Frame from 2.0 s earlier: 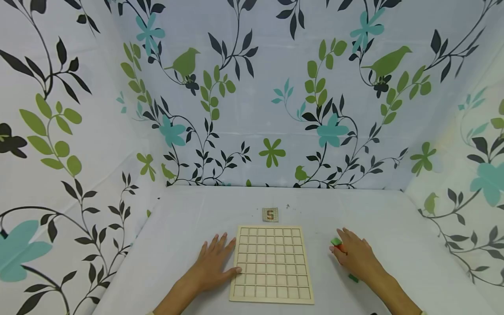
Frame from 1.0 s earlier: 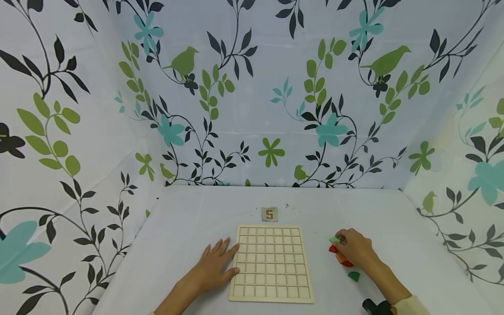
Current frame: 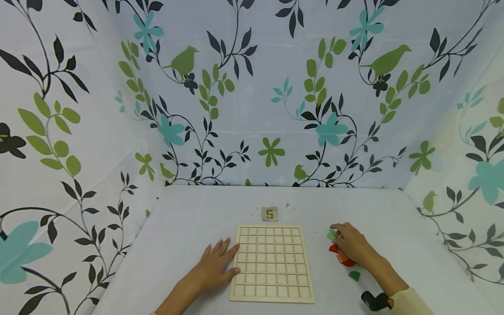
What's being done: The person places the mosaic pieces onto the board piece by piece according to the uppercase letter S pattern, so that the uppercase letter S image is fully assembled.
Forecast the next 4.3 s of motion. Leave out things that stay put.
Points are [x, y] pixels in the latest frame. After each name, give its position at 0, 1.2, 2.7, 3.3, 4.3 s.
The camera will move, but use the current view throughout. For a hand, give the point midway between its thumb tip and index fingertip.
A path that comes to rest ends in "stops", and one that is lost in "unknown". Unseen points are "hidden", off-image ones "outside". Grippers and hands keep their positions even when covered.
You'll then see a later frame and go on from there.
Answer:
red quarter-circle mosaic piece: [334, 249] [328, 246] [281, 237] [278, 239] [278, 240]
right hand: [327, 236] [320, 247] [275, 239] [272, 241] [311, 229]

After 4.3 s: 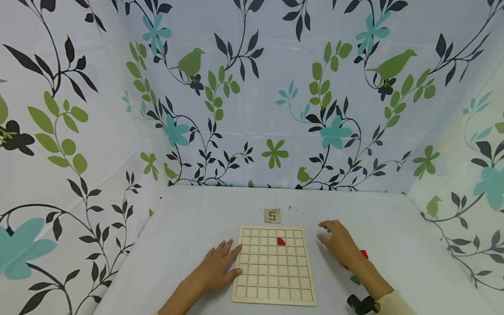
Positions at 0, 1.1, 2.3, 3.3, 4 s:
light green square mosaic piece: hidden [334, 238] [311, 228] [272, 241] [272, 241]
right hand: [314, 232] [328, 237] [305, 226] [267, 243] [271, 243]

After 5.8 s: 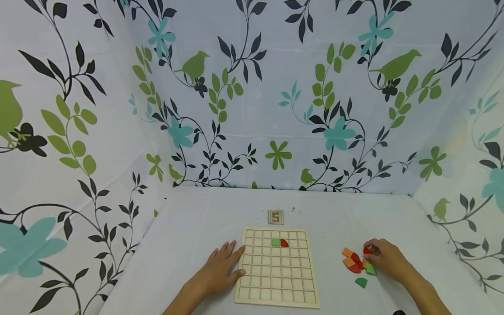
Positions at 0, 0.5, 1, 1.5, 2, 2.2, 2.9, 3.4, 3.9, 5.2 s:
red quarter-circle mosaic piece: [367, 250] [367, 252] [359, 245] [343, 235] [305, 232] [290, 233] [268, 235] [266, 242] stops
right hand: [359, 251] [358, 250] [353, 246] [337, 237] [299, 233] [285, 233] [260, 240] [262, 244] [263, 244] [348, 257]

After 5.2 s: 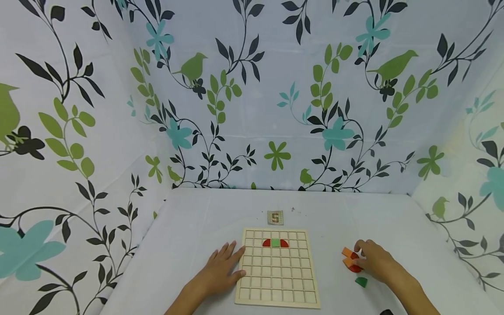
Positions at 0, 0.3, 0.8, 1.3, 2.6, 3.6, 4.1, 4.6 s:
red quarter-circle mosaic piece: [354, 269] [354, 269] [354, 269] [349, 259] [337, 257] [337, 260] [324, 255] [313, 250]
right hand: [348, 257] [345, 257] [344, 253] [349, 259] [331, 258] [330, 264] [317, 258] [305, 253]

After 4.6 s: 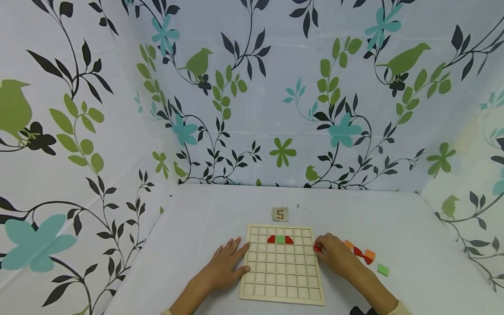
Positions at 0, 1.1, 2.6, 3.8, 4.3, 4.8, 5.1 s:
orange square mosaic piece: hidden [333, 250] [294, 234] [271, 247] stops
red quarter-circle mosaic piece: [317, 249] [334, 261] stops
right hand: [310, 251] [325, 250] [288, 235] [265, 250] [273, 251] [321, 259] [326, 264]

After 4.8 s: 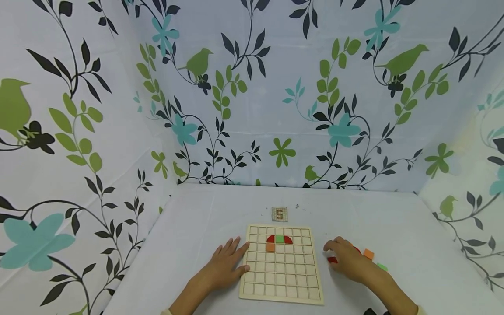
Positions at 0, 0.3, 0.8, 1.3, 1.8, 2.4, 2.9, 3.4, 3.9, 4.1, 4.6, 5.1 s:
red quarter-circle mosaic piece: [332, 260] [332, 260] [331, 257] [328, 252] [325, 242] [288, 245] [269, 255] stops
right hand: [320, 258] [325, 263] [324, 260] [321, 256] [318, 244] [281, 246] [264, 258] [264, 259] [265, 258] [266, 258] [266, 258] [280, 254]

